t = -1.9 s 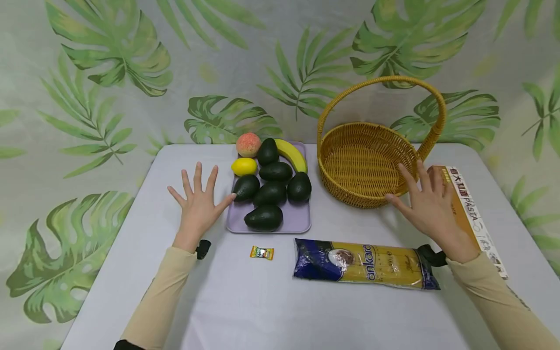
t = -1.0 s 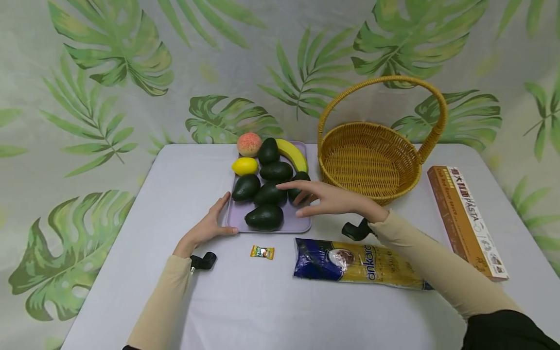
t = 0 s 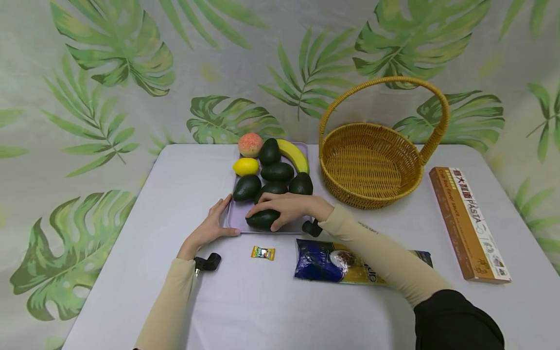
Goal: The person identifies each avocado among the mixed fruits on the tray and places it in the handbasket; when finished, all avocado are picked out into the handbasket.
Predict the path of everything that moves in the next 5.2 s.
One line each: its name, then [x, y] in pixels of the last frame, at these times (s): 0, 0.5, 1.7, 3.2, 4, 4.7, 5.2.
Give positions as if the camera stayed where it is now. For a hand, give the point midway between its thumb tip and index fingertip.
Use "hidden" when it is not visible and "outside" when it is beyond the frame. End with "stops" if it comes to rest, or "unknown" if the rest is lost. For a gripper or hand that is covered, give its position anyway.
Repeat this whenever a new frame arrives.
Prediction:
dark green avocado: [264, 218] [283, 211] [356, 146] [341, 155] stops
dark green avocado: [301, 186] [301, 186] [301, 186] [301, 186] [301, 189] [299, 190] [315, 184]
right hand: [264, 223] [279, 209] [360, 136] [339, 154] [298, 182] [296, 185] [314, 178]

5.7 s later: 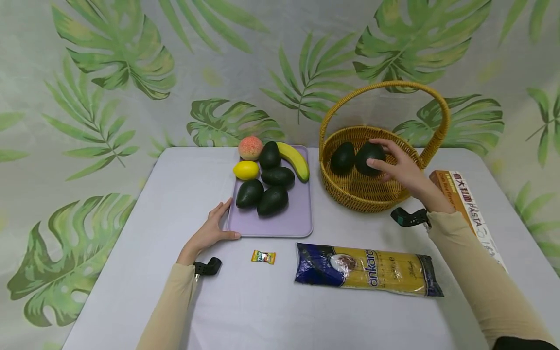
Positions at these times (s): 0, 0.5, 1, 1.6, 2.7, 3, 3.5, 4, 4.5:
dark green avocado: [370, 159] [383, 150] [373, 147] [365, 151] stops
dark green avocado: [273, 201] [273, 201] [273, 201] [273, 201] [273, 201] [273, 202] [275, 205] [306, 186] [377, 160]
right hand: [371, 152] [385, 139] [372, 137] [371, 142] [293, 192] [277, 200] [275, 202] [310, 182] [379, 157]

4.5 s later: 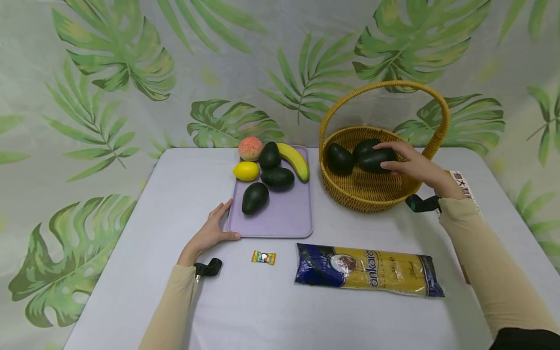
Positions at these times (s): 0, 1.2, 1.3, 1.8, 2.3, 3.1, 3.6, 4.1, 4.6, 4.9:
dark green avocado: [377, 160] [387, 167] stops
dark green avocado: [255, 198] [255, 198] [255, 198] [255, 198] [255, 198] [252, 199] [264, 197] [334, 173] [368, 168] [359, 173]
right hand: [379, 157] [387, 161] [386, 161] [339, 174] [287, 193] [249, 194] [261, 195] [335, 171] [367, 164] [357, 170]

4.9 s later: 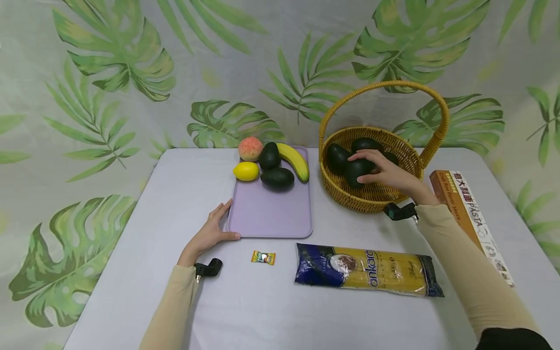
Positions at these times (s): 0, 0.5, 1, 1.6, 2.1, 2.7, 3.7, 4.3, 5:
dark green avocado: [359, 173] [342, 178] stops
dark green avocado: [277, 179] [277, 179] [277, 179] [277, 179] [277, 178] [277, 177] [376, 169] [379, 172] [370, 175]
right hand: [356, 170] [344, 176] [343, 167] [295, 176] [280, 172] [279, 175] [379, 165] [380, 169] [371, 164]

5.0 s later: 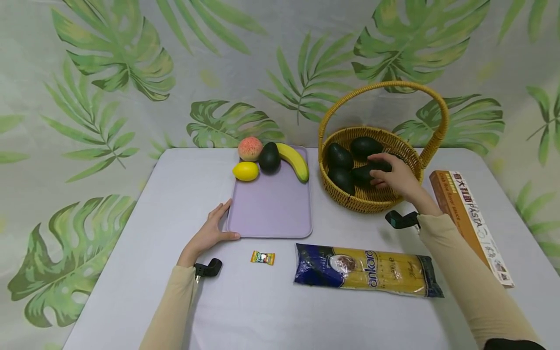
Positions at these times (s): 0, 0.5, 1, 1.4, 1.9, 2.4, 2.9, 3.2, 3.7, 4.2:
dark green avocado: [270, 157] [270, 157] [270, 157] [269, 159] [268, 158] [275, 163] [337, 179] [382, 176] [383, 186] hidden
right hand: [371, 164] [323, 166] [280, 162] [274, 156] [266, 157] [272, 159] [335, 176] [381, 170] [382, 183] unknown

